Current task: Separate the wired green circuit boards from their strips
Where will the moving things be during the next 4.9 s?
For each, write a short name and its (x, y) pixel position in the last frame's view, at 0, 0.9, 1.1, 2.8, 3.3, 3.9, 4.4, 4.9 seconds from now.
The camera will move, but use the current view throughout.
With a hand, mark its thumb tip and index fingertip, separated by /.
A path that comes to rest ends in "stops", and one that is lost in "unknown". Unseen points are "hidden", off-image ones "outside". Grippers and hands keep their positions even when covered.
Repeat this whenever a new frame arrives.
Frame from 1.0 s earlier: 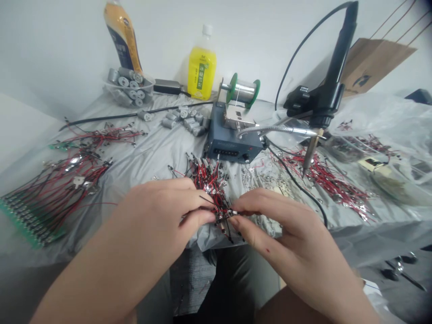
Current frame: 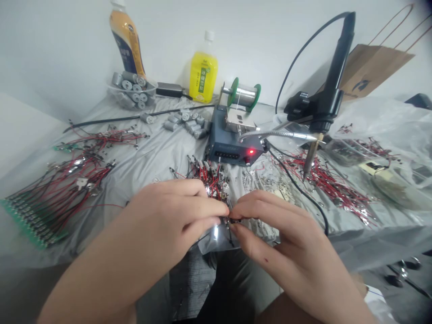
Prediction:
short green circuit board strip with wires: hidden hidden hidden hidden (204, 230) (211, 223) (206, 218) (211, 221)
small wired green circuit board piece: (233, 220) (239, 217) (243, 216) hidden hidden hidden hidden hidden
right hand: (237, 223)/(228, 228) (238, 222)/(236, 228) (240, 220)/(238, 224) (211, 290)/(214, 256) (217, 244)/(217, 255) (230, 233)/(222, 271) (219, 226)/(214, 256) (223, 225)/(217, 256)

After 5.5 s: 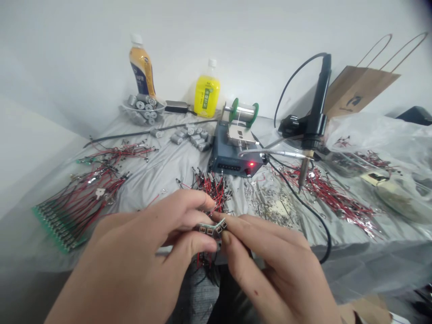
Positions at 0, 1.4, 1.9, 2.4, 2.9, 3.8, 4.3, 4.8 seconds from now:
short green circuit board strip with wires: (209, 229) hidden hidden hidden (198, 210) (192, 197) (193, 210) (192, 222)
small wired green circuit board piece: hidden (238, 214) (229, 208) (223, 201) (216, 199) (220, 189) hidden hidden
right hand: (226, 234)/(217, 261) (241, 223)/(236, 241) (233, 221)/(223, 227) (226, 211)/(216, 213) (218, 208)/(213, 204) (226, 193)/(219, 189) (228, 212)/(213, 209) (219, 232)/(207, 239)

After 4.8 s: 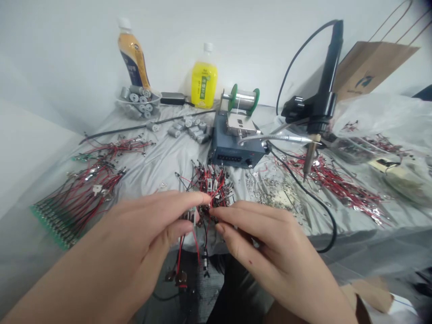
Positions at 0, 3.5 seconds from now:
short green circuit board strip with wires: (191, 215) (257, 228)
right hand: (220, 224)/(208, 232) (269, 235)/(256, 215)

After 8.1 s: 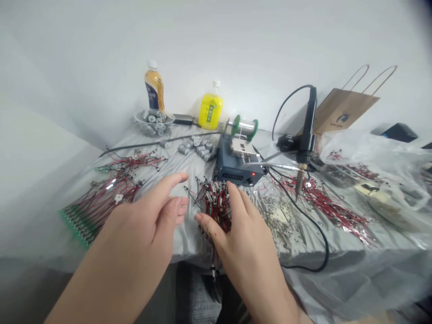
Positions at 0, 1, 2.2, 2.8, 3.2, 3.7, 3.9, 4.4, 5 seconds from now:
bunch of small boards with red and black wires: (216, 203) (220, 193) (229, 189) (223, 191) (231, 168) (197, 201) (197, 198) (205, 186) (194, 122)
left hand: (177, 193)/(186, 179) (178, 232)/(184, 248) (199, 246)/(190, 259) (193, 245)/(186, 263) (194, 243)/(187, 261) (187, 239)/(183, 255) (190, 238)/(183, 250) (191, 237)/(182, 253) (198, 244)/(187, 257)
right hand: (203, 211)/(226, 183) (222, 197)/(221, 176) (231, 198)/(229, 173) (226, 201)/(224, 175) (225, 179)/(219, 152) (193, 212)/(189, 186) (202, 208)/(194, 186) (209, 199)/(199, 176) (188, 135)/(175, 110)

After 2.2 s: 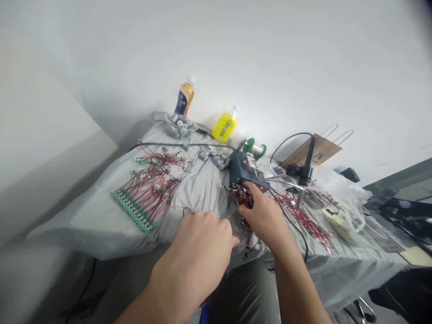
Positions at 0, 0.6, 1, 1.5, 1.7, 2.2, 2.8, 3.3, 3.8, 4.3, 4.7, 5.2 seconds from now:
long green circuit board strip with wires: (134, 210) (134, 210) (134, 210) (134, 210) (134, 210) (134, 210) (134, 210) (134, 210) (134, 210) (134, 210) (134, 210) (144, 213)
bunch of small boards with red and black wires: (242, 197) (239, 197) (255, 181) (219, 203) (218, 201) (227, 192) (239, 142) (170, 149) (173, 159) stops
left hand: (231, 237)/(221, 248) (228, 236)/(220, 250) (229, 234)/(220, 249) (224, 231)/(214, 245) (222, 231)/(209, 242) (224, 230)/(211, 244) (231, 236)/(218, 247) (231, 239)/(220, 249) (231, 239)/(218, 247) (231, 258)/(226, 270) (86, 200)/(97, 201) (98, 234)/(122, 222)
right hand: (245, 205)/(243, 184) (245, 206)/(243, 185) (254, 189)/(247, 167) (219, 212)/(215, 189) (224, 209)/(217, 190) (232, 203)/(223, 182) (240, 153)/(227, 130) (169, 154)/(163, 143) (180, 147)/(175, 136) (196, 164)/(193, 164) (164, 206)/(164, 200) (167, 215)/(160, 223)

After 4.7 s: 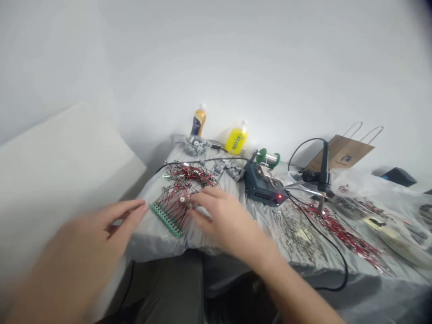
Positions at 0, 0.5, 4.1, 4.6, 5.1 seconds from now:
long green circuit board strip with wires: (168, 218) (176, 219) (243, 234) stops
left hand: (140, 207)/(142, 210) (152, 229)/(163, 224) unknown
right hand: (191, 213)/(190, 209) (193, 221)/(188, 228) (264, 222)/(256, 215) (262, 227)/(265, 243) (263, 227)/(264, 239)

